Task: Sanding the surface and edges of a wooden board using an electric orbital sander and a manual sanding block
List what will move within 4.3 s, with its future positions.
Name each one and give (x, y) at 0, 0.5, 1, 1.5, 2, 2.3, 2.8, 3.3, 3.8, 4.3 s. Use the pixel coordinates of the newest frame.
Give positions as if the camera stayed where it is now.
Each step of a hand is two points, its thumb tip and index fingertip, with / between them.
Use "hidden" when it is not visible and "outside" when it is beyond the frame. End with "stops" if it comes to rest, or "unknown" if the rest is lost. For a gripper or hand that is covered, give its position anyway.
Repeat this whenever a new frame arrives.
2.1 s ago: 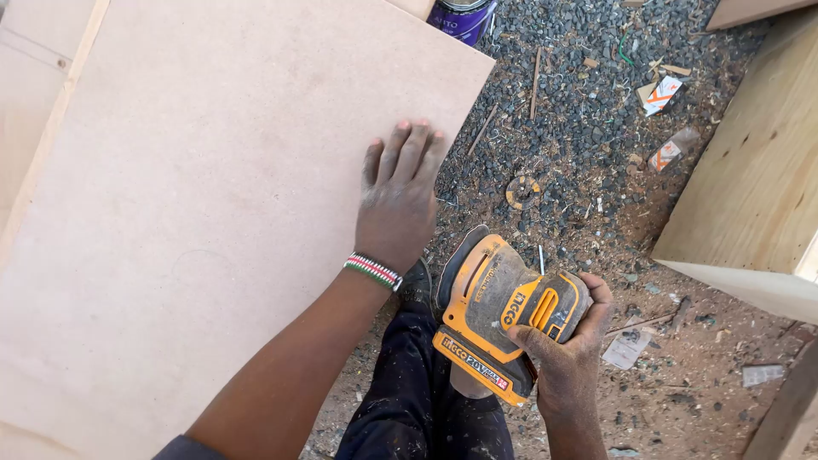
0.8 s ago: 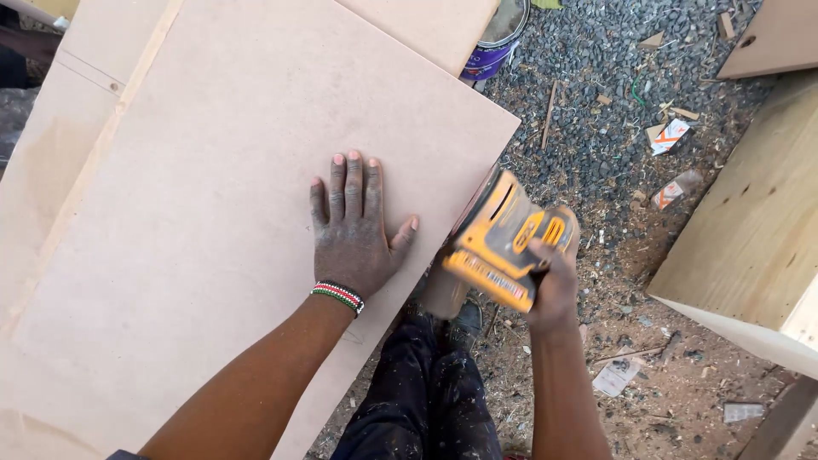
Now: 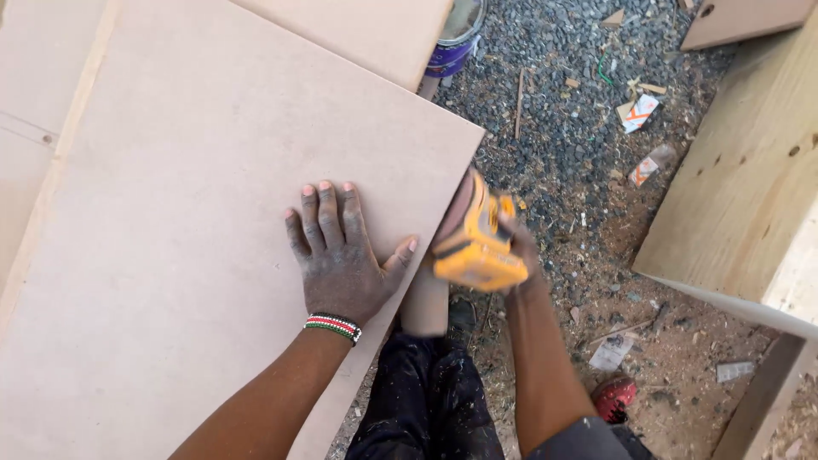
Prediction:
orange orbital sander: (477, 238) (430, 345) (516, 179) (418, 358) (477, 203) (450, 258) (436, 301) (468, 292) (467, 285) (431, 328)
left hand: (415, 238)/(344, 185) (408, 238)/(341, 187) (412, 240)/(346, 185) (399, 237)/(345, 187) (397, 239)/(344, 190) (396, 237)/(344, 185) stops
right hand: (494, 234)/(465, 207) (449, 348)/(463, 299) (533, 181)/(576, 146) (439, 361)/(466, 321) (501, 184)/(483, 172) (469, 241)/(448, 234) (455, 300)/(453, 262) (482, 298)/(504, 254) (482, 288)/(519, 239) (448, 330)/(452, 306)

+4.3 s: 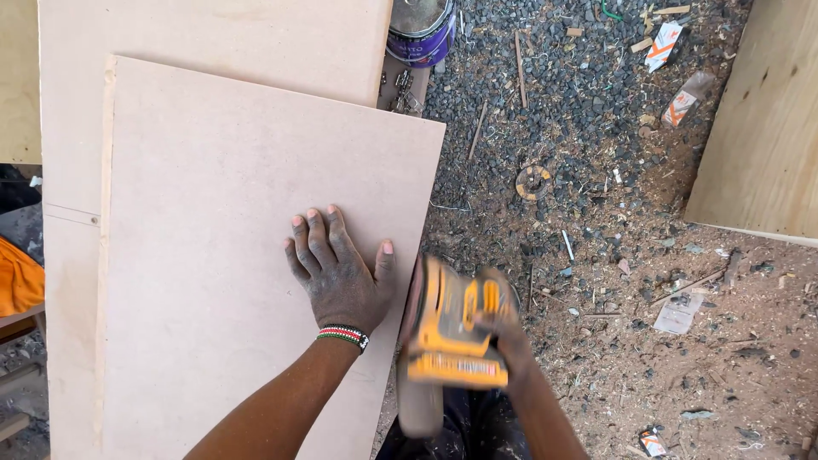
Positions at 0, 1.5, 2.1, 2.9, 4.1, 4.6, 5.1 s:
orange orbital sander: (452, 322) (498, 198) (425, 383) (439, 273) (417, 349) (507, 142) (439, 340)
left hand: (387, 244)/(332, 209) (392, 244)/(339, 209) (332, 284)/(334, 257) (341, 269)/(349, 251) (366, 263)/(325, 232) (363, 258)/(323, 250) (369, 261)/(327, 234)
right hand: (468, 322)/(472, 296) (513, 196)/(527, 156) (437, 392)/(440, 343) (456, 285)/(423, 212) (438, 373)/(420, 323) (520, 147)/(569, 69) (484, 268)/(473, 237)

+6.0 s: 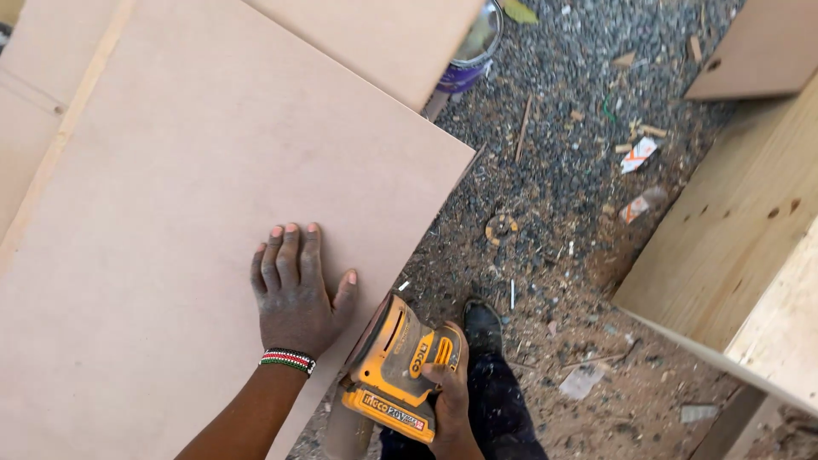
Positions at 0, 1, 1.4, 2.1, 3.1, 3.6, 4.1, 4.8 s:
orange orbital sander: (401, 364) (373, 373) (474, 213) (341, 435) (346, 434) (354, 395) (365, 363) outside
left hand: (350, 270)/(312, 228) (346, 270)/(310, 226) (347, 268)/(310, 225) (337, 258)/(345, 230) (295, 347)/(300, 314) (311, 354)/(305, 312) (308, 360)/(302, 318) (296, 357)/(301, 317)
right hand: (427, 362)/(444, 323) (400, 360)/(379, 350) (496, 208)/(487, 183) outside/(392, 398) (341, 459)/(410, 390) (375, 383)/(375, 353) (389, 349)/(376, 326) outside/(376, 422)

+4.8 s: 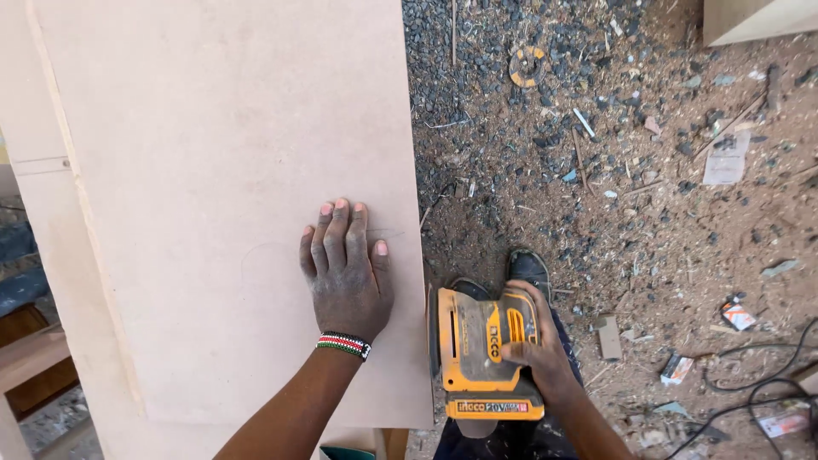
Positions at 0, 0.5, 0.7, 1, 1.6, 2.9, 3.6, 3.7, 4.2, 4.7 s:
orange orbital sander: (483, 349) (454, 126) (458, 317) (457, 396) (458, 272) (483, 410) (472, 397) (468, 396) (472, 256) (488, 426)
left hand: (378, 244)/(358, 207) (359, 254)/(355, 207) (344, 258)/(351, 209) (342, 258)/(353, 213) (336, 249)/(352, 210) (386, 316)/(358, 295) (387, 321)/(356, 297) (388, 322)/(358, 296) (394, 321)/(362, 292) (388, 324)/(358, 295)
right hand: (503, 349)/(509, 287) (460, 145)/(494, 31) (476, 354)/(501, 262) (473, 457)/(492, 385) (475, 296)/(486, 208) (496, 419)/(510, 340) (486, 363)/(462, 369) (479, 366)/(458, 367) (494, 257)/(481, 213) (504, 434)/(513, 355)

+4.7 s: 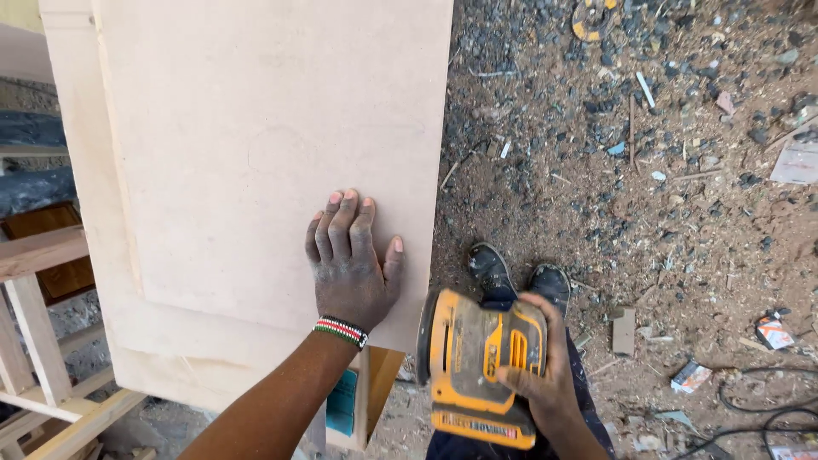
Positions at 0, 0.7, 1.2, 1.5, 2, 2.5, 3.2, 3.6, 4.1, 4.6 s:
orange orbital sander: (483, 364) (494, 266) (488, 259) (506, 127) (484, 347) (523, 97) (485, 338) (512, 202) (498, 340) (601, 354)
right hand: (499, 372)/(523, 301) (495, 285)/(532, 204) (500, 229)/(484, 220) (529, 103)/(507, 83) (497, 353)/(527, 285) (544, 97)/(578, 20) (505, 337)/(520, 285) (538, 174)/(520, 155) (518, 328)/(498, 312) (628, 356)/(653, 298)

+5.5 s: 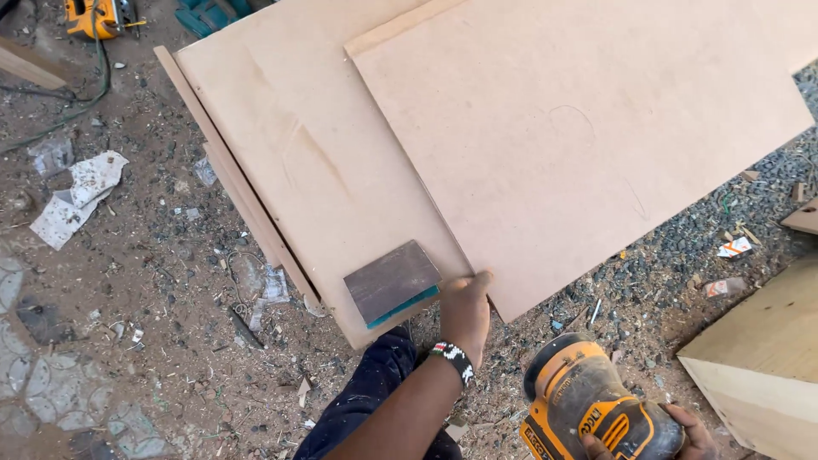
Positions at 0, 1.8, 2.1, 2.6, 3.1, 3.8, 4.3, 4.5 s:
orange orbital sander: (592, 406) outside (615, 450) (616, 387) (709, 328) (783, 426) (738, 364) (723, 330)
pale wooden board with edge strip: (575, 102) (643, 141) (648, 145) (648, 159) (577, 121) (562, 85) (544, 75) (555, 38)
left hand: (489, 276)/(478, 303) (499, 243)/(487, 232) (503, 242)/(501, 239) (508, 262)/(521, 261) (545, 329)/(553, 330) (653, 286)/(705, 272) (694, 221)/(734, 193) (694, 202)/(736, 172)
right hand: (589, 431)/(669, 409) outside outside/(680, 416) (667, 416)/(674, 369) (758, 338)/(739, 281) outside (779, 376)/(790, 353) (763, 340)/(776, 331)

